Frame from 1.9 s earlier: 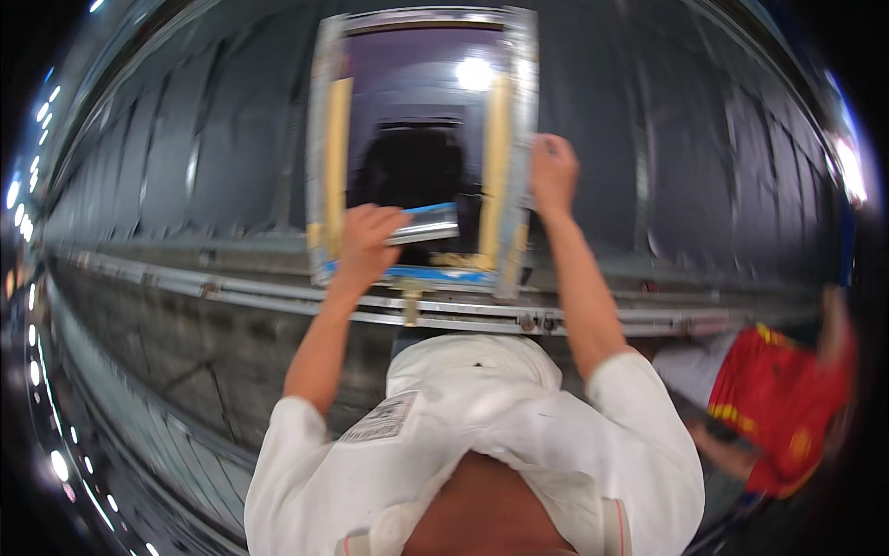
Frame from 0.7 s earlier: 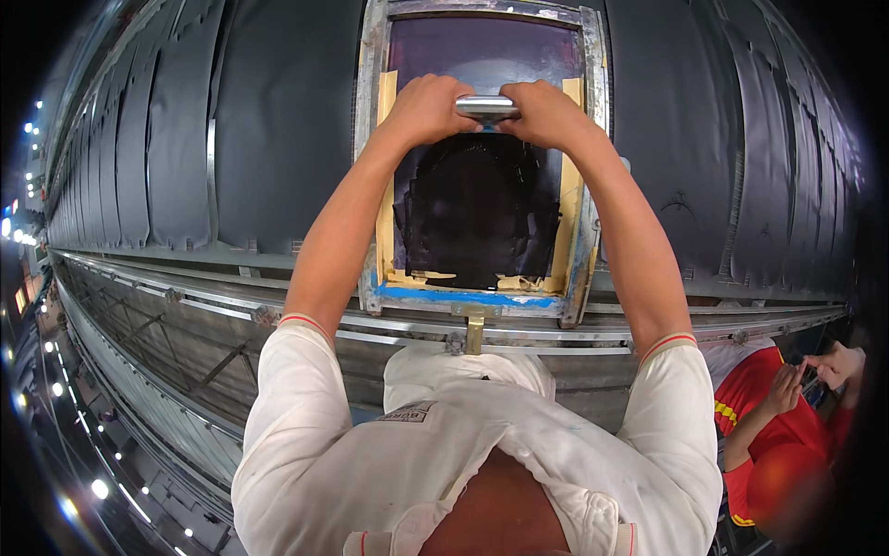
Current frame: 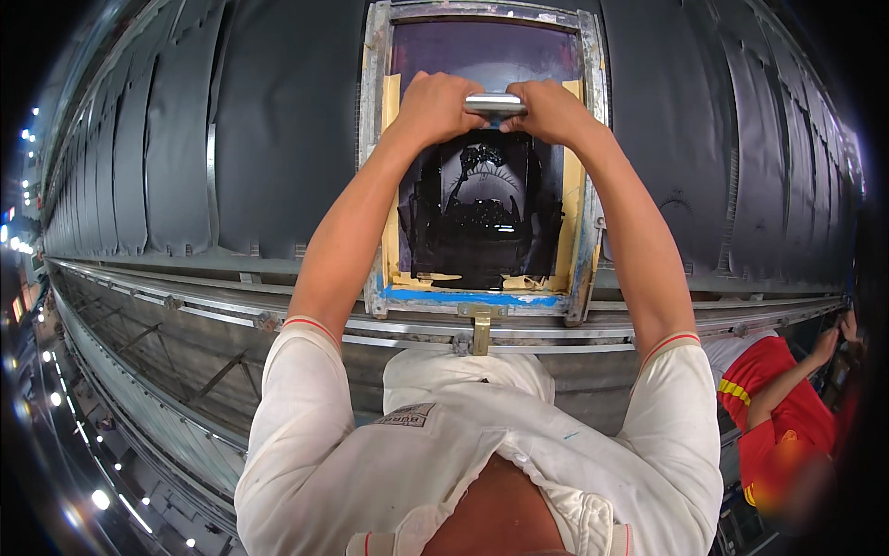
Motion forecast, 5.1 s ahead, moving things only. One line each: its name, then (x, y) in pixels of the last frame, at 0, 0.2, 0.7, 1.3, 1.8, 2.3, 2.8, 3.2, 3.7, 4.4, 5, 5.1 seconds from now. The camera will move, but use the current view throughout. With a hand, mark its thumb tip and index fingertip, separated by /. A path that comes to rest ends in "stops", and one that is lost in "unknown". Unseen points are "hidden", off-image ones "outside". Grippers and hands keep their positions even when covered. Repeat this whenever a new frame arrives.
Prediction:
metal screen printing frame: (483, 157) (483, 157) (483, 157) (484, 158) (377, 152) (374, 150) (348, 156) (348, 156) (348, 156) (373, 151) (360, 157) (360, 160)
metal squeegee with blue blade: (492, 106) (492, 112) (494, 176) (478, 256) (353, 267) (363, 205) (376, 109) (377, 177) (379, 125) (365, 115) (362, 241) (354, 238)
left hand: (482, 124)/(474, 108) (484, 132)/(475, 118) (482, 189)/(477, 175) (452, 272)/(470, 249) (340, 271)/(348, 257) (344, 212)/(351, 197) (365, 135)/(359, 119) (366, 193)/(357, 180) (369, 148)/(363, 136) (358, 137)/(358, 122) (350, 248)/(352, 234) (348, 244)/(348, 230)
right hand: (505, 128)/(514, 109) (504, 136)/(513, 117) (594, 147)/(608, 129) (624, 137)/(620, 140) (512, 123)/(517, 126) (507, 130)/(518, 129) (392, 130)/(403, 115) (392, 192)/(404, 174) (397, 149)/(404, 131) (517, 134)/(522, 141) (510, 126)/(507, 132) (502, 127)/(500, 131)

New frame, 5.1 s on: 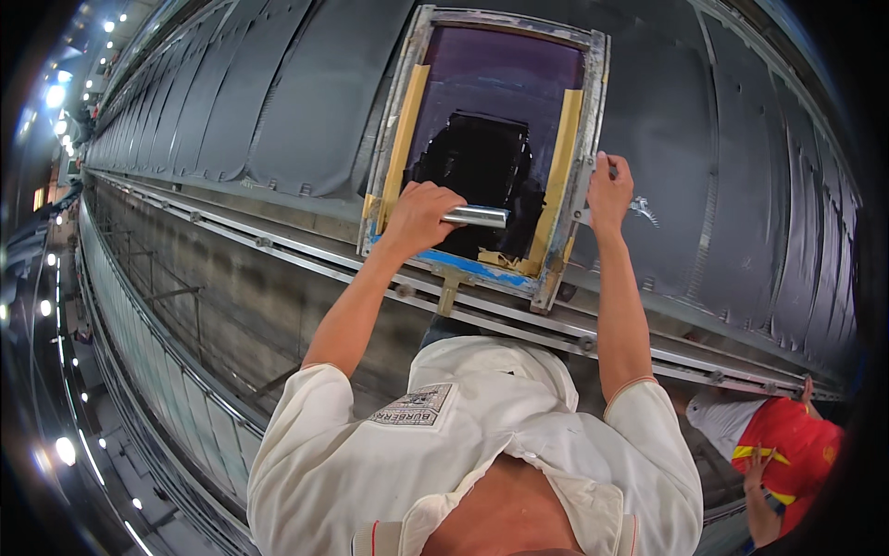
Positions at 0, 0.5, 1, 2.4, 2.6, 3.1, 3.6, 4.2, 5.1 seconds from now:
metal screen printing frame: (489, 150) (502, 160) (501, 161) (501, 161) (501, 167) (471, 148) (380, 128) (371, 141) (371, 141)
metal squeegee with blue blade: (465, 214) (490, 190) (509, 126) (500, 177) (508, 133) (446, 218) (351, 176) (378, 112) (390, 114)
left hand: (457, 219)/(463, 205) (480, 202)/(475, 189) (497, 139)/(492, 127) (488, 187)/(483, 175) (496, 147)/(494, 136) (418, 229)/(432, 206) (344, 183)/(345, 171) (371, 126)/(368, 116) (381, 124)/(373, 116)
right hand: (601, 155)/(598, 162) (607, 162)/(617, 167) (522, 148)/(529, 138) (595, 165)/(612, 160) (616, 174)/(621, 181) (594, 140)/(598, 144) (468, 122)/(474, 128) (383, 117)/(395, 114) (396, 127)/(405, 120)

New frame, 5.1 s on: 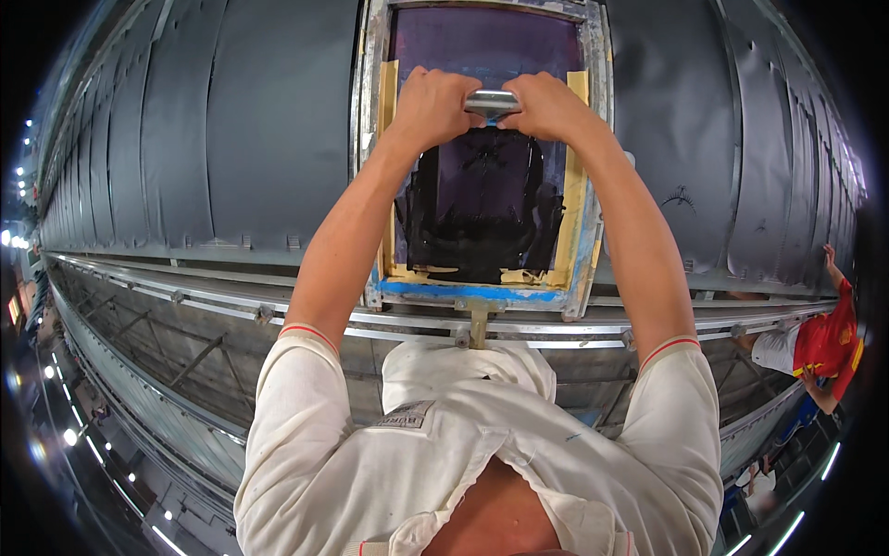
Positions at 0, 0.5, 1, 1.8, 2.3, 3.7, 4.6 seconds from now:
metal screen printing frame: (482, 153) (482, 153) (480, 147) (491, 149) (498, 133) (486, 131) (484, 136)
metal squeegee with blue blade: (490, 103) (486, 222) (473, 267) (480, 269) (454, 251) (480, 203) (486, 210)
left hand: (480, 119)/(467, 108) (464, 229)/(474, 215) (454, 276)/(468, 261) (451, 280)/(467, 259) (439, 264)/(443, 243) (441, 209)/(463, 192) (459, 207)/(469, 194)
right hand: (507, 124)/(513, 110) (495, 232)/(503, 200) (618, 140)/(617, 149) (625, 134)/(621, 136) (605, 139)/(606, 144) (622, 151)/(618, 148) (514, 215)/(511, 200)

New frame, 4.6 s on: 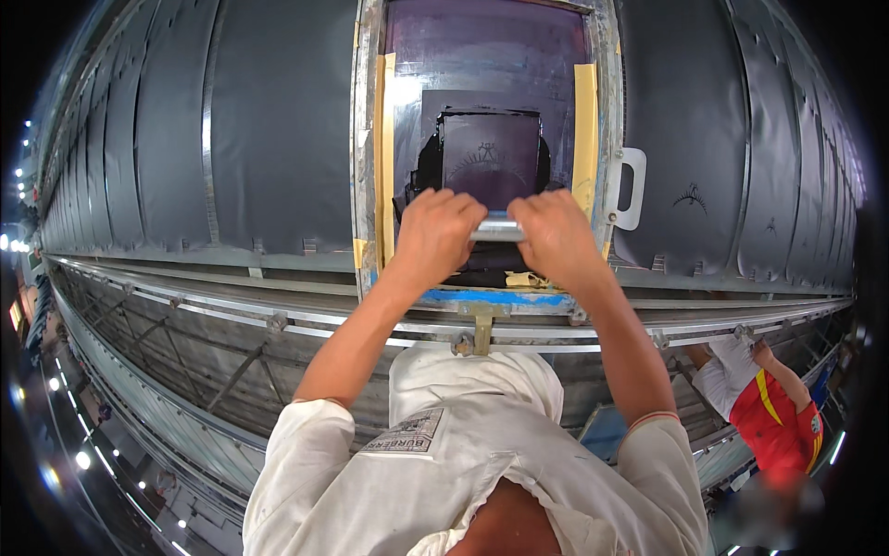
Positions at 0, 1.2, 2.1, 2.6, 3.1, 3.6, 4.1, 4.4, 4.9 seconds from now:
metal screen printing frame: (486, 146) (486, 146) (473, 130) (459, 140) (462, 143) (462, 143) (462, 143) (465, 144) (456, 132)
metal squeegee with blue blade: (496, 228) (497, 115) (455, 237) (462, 170) (472, 151) (468, 91) (468, 225) (456, 281) (461, 137)
left hand: (467, 227)/(477, 212) (475, 137)/(476, 115) (430, 245)/(447, 227) (448, 183)/(443, 170) (451, 166)/(451, 151) (454, 110)/(449, 91) (439, 233)/(448, 218) (422, 292)/(439, 275) (434, 142)/(441, 127)
right hand: (525, 229)/(521, 215) (635, 140)/(642, 139) (623, 126)/(623, 128) (601, 134)/(611, 134) (496, 165)/(500, 148) (491, 112)/(499, 98) (482, 245)/(486, 205) (619, 127)/(625, 127) (613, 126)/(613, 131)

